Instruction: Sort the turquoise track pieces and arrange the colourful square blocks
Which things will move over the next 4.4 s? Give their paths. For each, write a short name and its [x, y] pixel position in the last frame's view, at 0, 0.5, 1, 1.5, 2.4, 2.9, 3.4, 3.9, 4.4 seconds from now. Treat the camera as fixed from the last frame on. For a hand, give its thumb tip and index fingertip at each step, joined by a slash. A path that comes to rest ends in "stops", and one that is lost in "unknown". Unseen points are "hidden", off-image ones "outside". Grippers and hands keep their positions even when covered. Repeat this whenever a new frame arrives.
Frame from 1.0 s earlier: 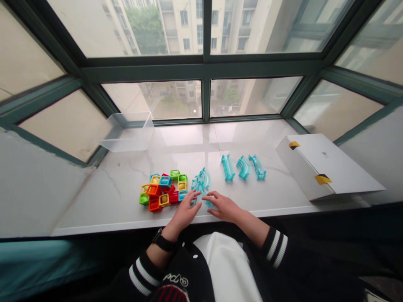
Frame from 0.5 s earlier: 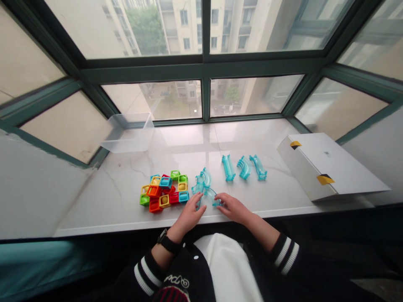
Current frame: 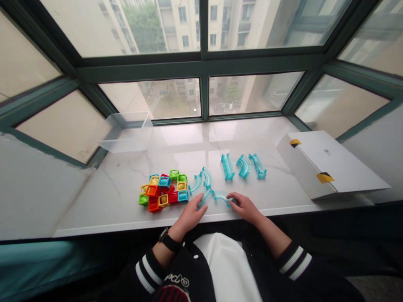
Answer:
curved turquoise track piece: [221, 198] [228, 195] [216, 199] [216, 200] [217, 198] [221, 198] [240, 188] [252, 167] [246, 163]
left hand: [206, 207]/[204, 194] [207, 206]/[207, 196] [205, 197]/[204, 191] [206, 199]/[204, 197] [206, 197]/[203, 197] [209, 195]/[207, 197] [217, 192]/[219, 188] [236, 189]/[237, 184] [247, 178]/[247, 172]
right hand: [231, 203]/[227, 199] [238, 200]/[235, 196] [226, 204]/[222, 199] [227, 204]/[224, 197] [229, 204]/[227, 199] [235, 206]/[231, 201] [252, 199]/[251, 195] [257, 179]/[257, 177] [251, 172]/[249, 171]

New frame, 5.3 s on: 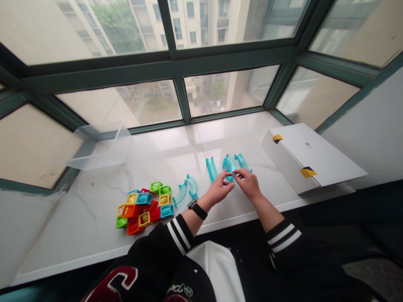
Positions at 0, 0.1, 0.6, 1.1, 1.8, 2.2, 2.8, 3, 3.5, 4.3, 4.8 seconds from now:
straight turquoise track piece: [189, 214] [189, 214] [189, 214] [189, 214] [189, 214] [191, 211] [195, 211] [197, 211] [200, 213] [193, 207] [200, 210]
left hand: [234, 184]/[233, 175] [234, 185]/[233, 175] [235, 184]/[233, 176] [207, 180]/[206, 170] [169, 214]/[168, 203] [184, 220]/[184, 208] [189, 224]/[191, 208] [191, 224]/[193, 208] [195, 222]/[198, 217] [187, 211]/[191, 214] [188, 213]/[197, 216]
right hand: [235, 175]/[233, 174] [235, 175]/[232, 174] [235, 176]/[232, 173] [236, 176]/[232, 171] [236, 189]/[236, 190] [215, 207]/[211, 204] [213, 209]/[208, 205] [214, 207]/[209, 202] [215, 207]/[208, 199] [215, 202]/[211, 196] [211, 202]/[209, 201]

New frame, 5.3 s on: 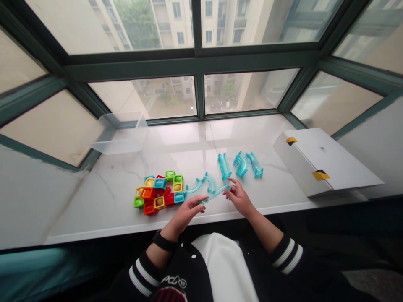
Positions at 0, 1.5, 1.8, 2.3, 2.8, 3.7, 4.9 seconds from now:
straight turquoise track piece: [215, 194] [223, 170] [225, 165] stops
left hand: [205, 206]/[208, 199] [220, 186]/[218, 178] [224, 176]/[223, 170] [223, 172]/[222, 168] [225, 172]/[223, 167] [224, 171]/[223, 167] [220, 176]/[220, 170]
right hand: [226, 190]/[227, 181] [228, 186]/[226, 178] [232, 176]/[231, 170] [232, 175]/[230, 168] [230, 178]/[229, 168] [229, 179]/[229, 168] [231, 184]/[231, 171]

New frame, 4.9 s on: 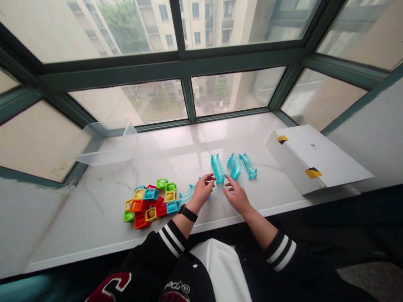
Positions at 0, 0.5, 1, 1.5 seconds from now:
left hand: [213, 181]/[214, 175] [199, 190]/[199, 183] [193, 211]/[190, 198] [195, 212]/[195, 200]
right hand: [225, 188]/[225, 174] [228, 195]/[227, 183] [213, 205]/[207, 195] [215, 202]/[210, 197]

